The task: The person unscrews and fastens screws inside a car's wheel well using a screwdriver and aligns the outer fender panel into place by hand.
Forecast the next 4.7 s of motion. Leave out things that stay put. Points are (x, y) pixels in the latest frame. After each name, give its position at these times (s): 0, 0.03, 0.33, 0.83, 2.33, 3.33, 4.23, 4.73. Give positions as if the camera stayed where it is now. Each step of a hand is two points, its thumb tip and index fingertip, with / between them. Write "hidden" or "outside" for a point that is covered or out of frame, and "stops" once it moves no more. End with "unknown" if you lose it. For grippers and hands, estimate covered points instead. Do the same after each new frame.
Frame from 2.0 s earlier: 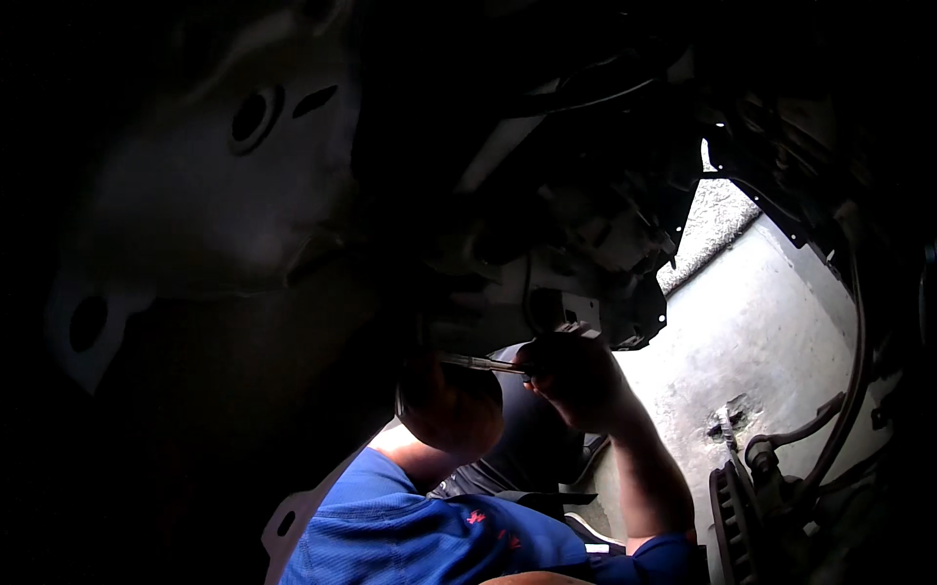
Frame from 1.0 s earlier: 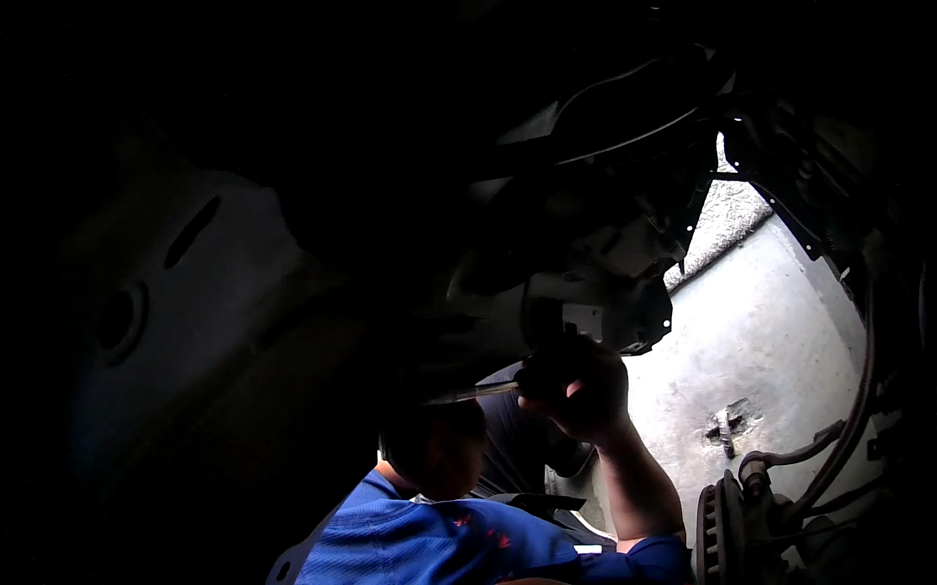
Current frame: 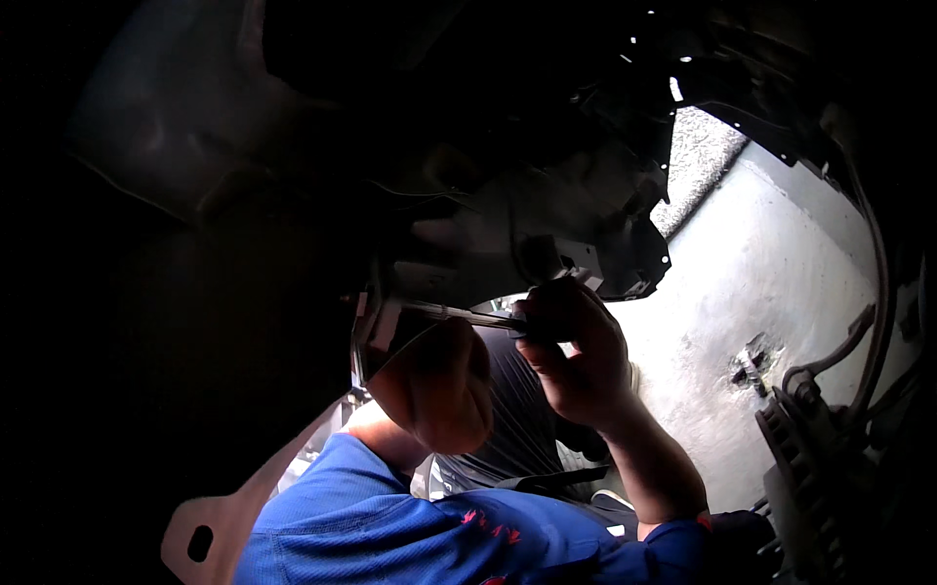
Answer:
black-handled socket screwdriver: (495, 320) (493, 320) (497, 324) (484, 321) (446, 315) (483, 303) (461, 334) (446, 355)
left hand: (460, 361)/(446, 313) (459, 361)/(446, 312) (451, 306)/(431, 232) (438, 320)/(403, 269) (430, 351)/(389, 255) (436, 351)/(342, 271) (347, 329)/(309, 290) (333, 369)/(297, 343)
right hand: (520, 341)/(524, 316) (519, 339)/(525, 313) (494, 339)/(526, 305) (489, 341)/(488, 300) (456, 317)/(460, 300) (451, 313)/(464, 303) (456, 338)/(451, 321) (446, 348)/(450, 332)

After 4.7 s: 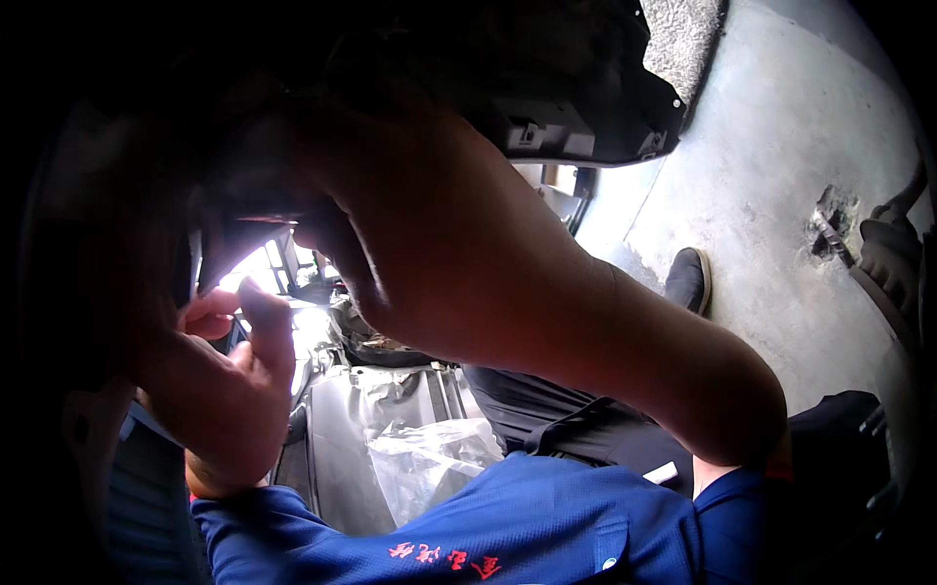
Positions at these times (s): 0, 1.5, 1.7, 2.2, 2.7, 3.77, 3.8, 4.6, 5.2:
black-handled socket screwdriver: (290, 221) (273, 219) (266, 220) (248, 233) (244, 228) (282, 205) (282, 206) (426, 178) (450, 168)
left hand: (252, 288)/(189, 259) (211, 213)/(154, 149) (206, 216)/(148, 156) (211, 240)/(153, 181) (212, 233)/(155, 175) (267, 235)/(241, 181) (269, 230)/(244, 178) (268, 198)/(260, 159) (309, 190)/(276, 116)
right hand: (309, 219)/(260, 187) (285, 173)/(227, 203) (297, 196)/(232, 207) (263, 222)/(220, 187) (277, 225)/(208, 217) (322, 214)/(236, 201) (320, 215)/(234, 199) (480, 205)/(464, 165) (502, 189)/(498, 149)

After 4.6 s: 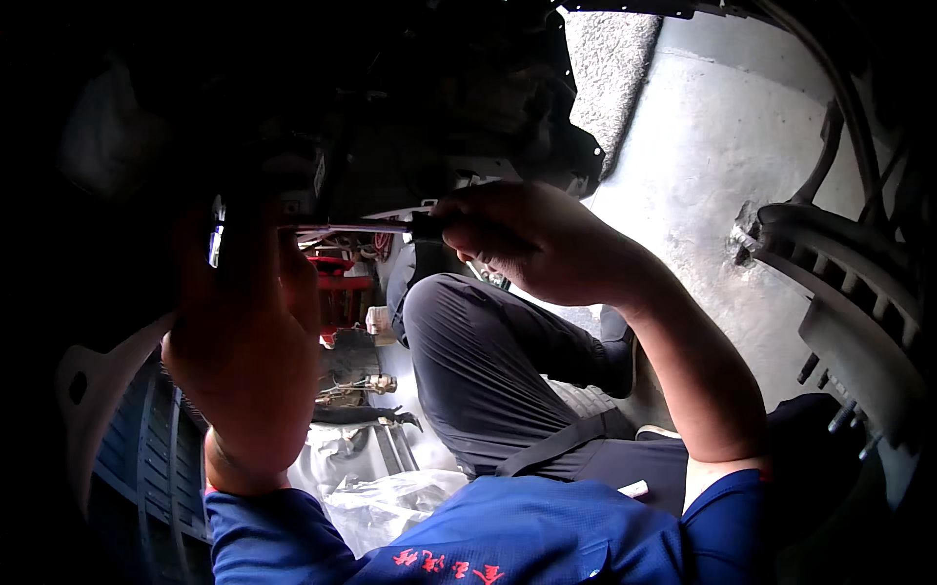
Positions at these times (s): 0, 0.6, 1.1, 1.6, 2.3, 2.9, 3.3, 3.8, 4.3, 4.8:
black-handled socket screwdriver: (403, 227) (423, 218) (455, 184) (457, 186) (433, 186) (396, 210) (399, 223) (397, 221) (387, 233) (382, 231)
left hand: (268, 234)/(271, 197) (306, 231)/(291, 160) (317, 193)/(270, 112) (338, 193)/(336, 120) (305, 210)/(281, 132) (298, 316)/(243, 270) (292, 329)/(222, 310) (247, 289)/(213, 311) (248, 296)/(219, 272) (242, 309)/(186, 248)
right hand: (449, 249)/(432, 217) (465, 236)/(460, 203) (462, 217)/(466, 182) (476, 206)/(473, 183) (456, 207)/(462, 170) (422, 229)/(426, 205) (430, 240)/(427, 204) (430, 233)/(430, 215) (420, 249)/(427, 212) (425, 236)/(425, 227)

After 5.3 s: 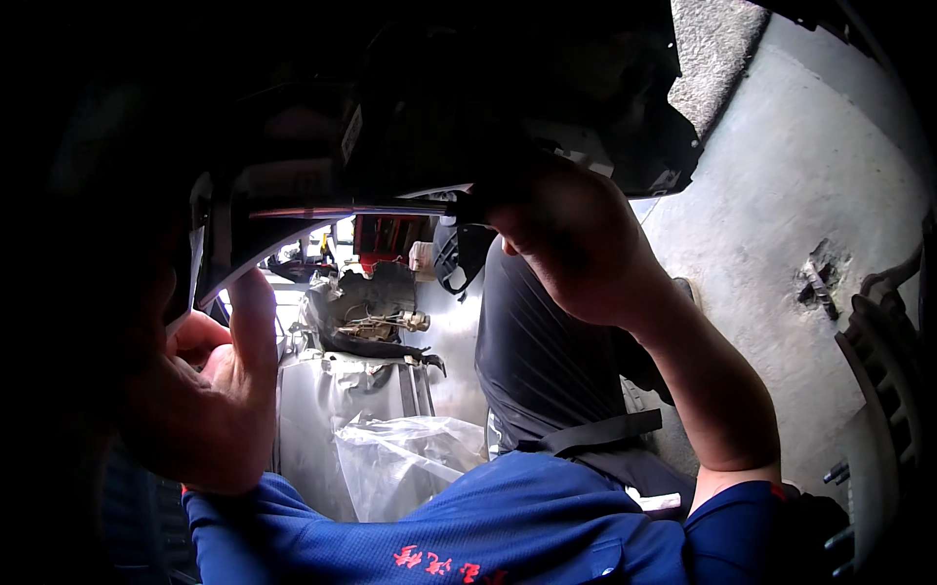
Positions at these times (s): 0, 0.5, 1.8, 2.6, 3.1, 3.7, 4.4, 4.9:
black-handled socket screwdriver: (427, 209) (431, 216) (429, 213) (436, 221) (435, 217) (436, 220) (436, 216) (447, 209)
left hand: (254, 281)/(165, 223) (253, 286)/(177, 215) (260, 282)/(202, 198) (258, 283)/(175, 216) (245, 274)/(165, 206) (255, 279)/(169, 222) (250, 282)/(177, 214) (284, 297)/(173, 191)
right hand: (493, 222)/(493, 220) (490, 245)/(484, 211) (533, 204)/(490, 212) (543, 197)/(487, 239) (541, 201)/(489, 241) (545, 210)/(495, 262) (543, 200)/(491, 234) (560, 214)/(504, 213)

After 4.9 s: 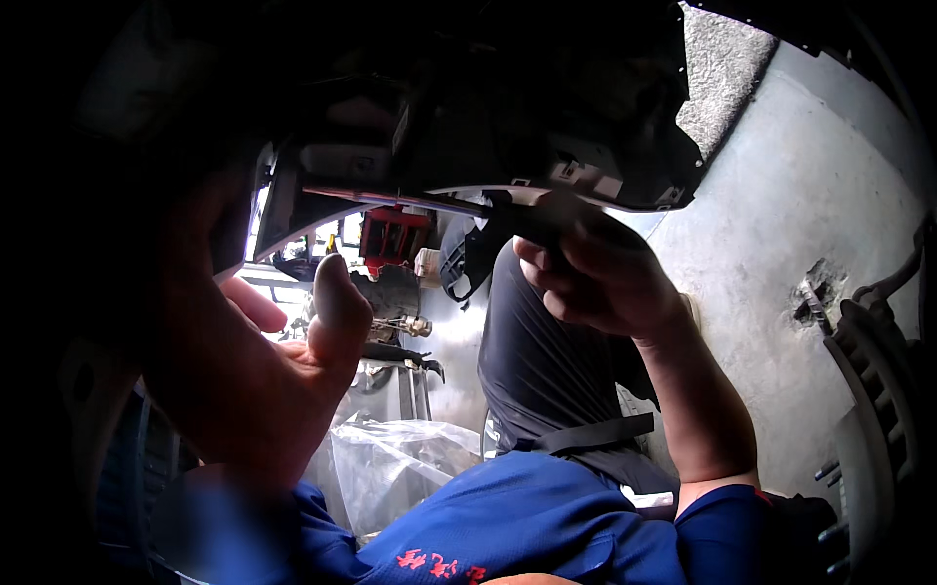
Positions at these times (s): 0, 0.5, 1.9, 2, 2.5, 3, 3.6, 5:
black-handled socket screwdriver: (471, 209) (464, 217) (451, 231) (451, 233) (454, 228) (459, 221) (445, 226) (447, 233)
left hand: (323, 271)/(237, 156) (340, 282)/(226, 163) (334, 233)/(222, 136) (334, 233)/(222, 135) (348, 231)/(227, 139) (359, 230)/(237, 128) (359, 233)/(235, 125) (354, 234)/(255, 130)
right hand: (572, 220)/(522, 217) (559, 232)/(518, 232) (545, 207)/(494, 236) (543, 207)/(492, 238) (549, 200)/(502, 226) (553, 205)/(511, 209) (531, 230)/(497, 220) (483, 261)/(490, 249)

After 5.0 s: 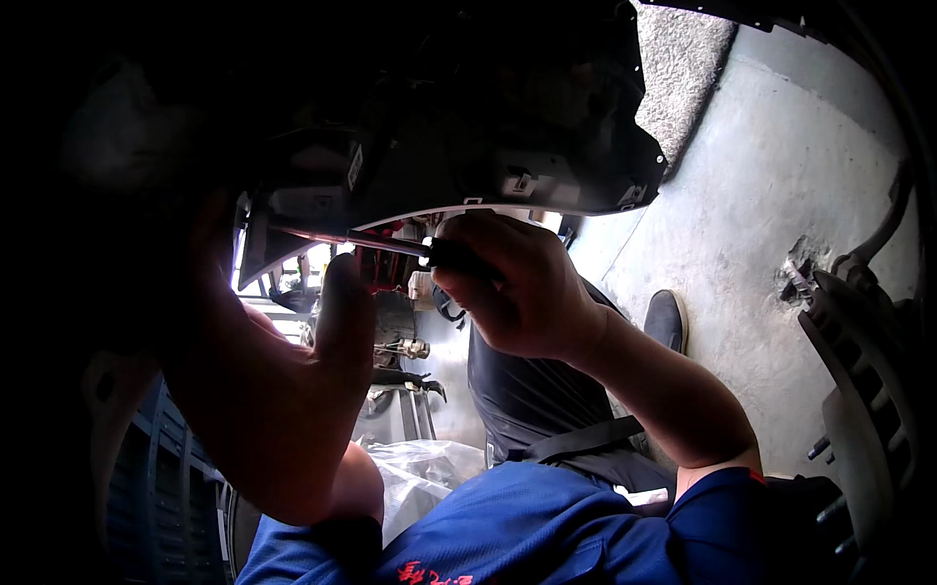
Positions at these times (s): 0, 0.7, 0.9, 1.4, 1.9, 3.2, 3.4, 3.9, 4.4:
black-handled socket screwdriver: (416, 250) (424, 250) (428, 244) (425, 248) (419, 246) (420, 248) (422, 247) (436, 235) (432, 252)
left hand: (331, 256)/(244, 175) (355, 248)/(257, 168) (376, 248)/(256, 177) (331, 249)/(251, 193) (345, 232)/(258, 180) (315, 277)/(233, 197) (310, 290)/(235, 212) (336, 316)/(342, 292) (339, 260)/(350, 233)
right hand: (450, 273)/(455, 262) (444, 270)/(456, 277) (453, 230)/(462, 288) (446, 270)/(455, 260) (439, 281)/(454, 280) (426, 273)/(437, 235) (434, 274)/(442, 242) (442, 261)/(451, 233) (440, 270)/(451, 245)

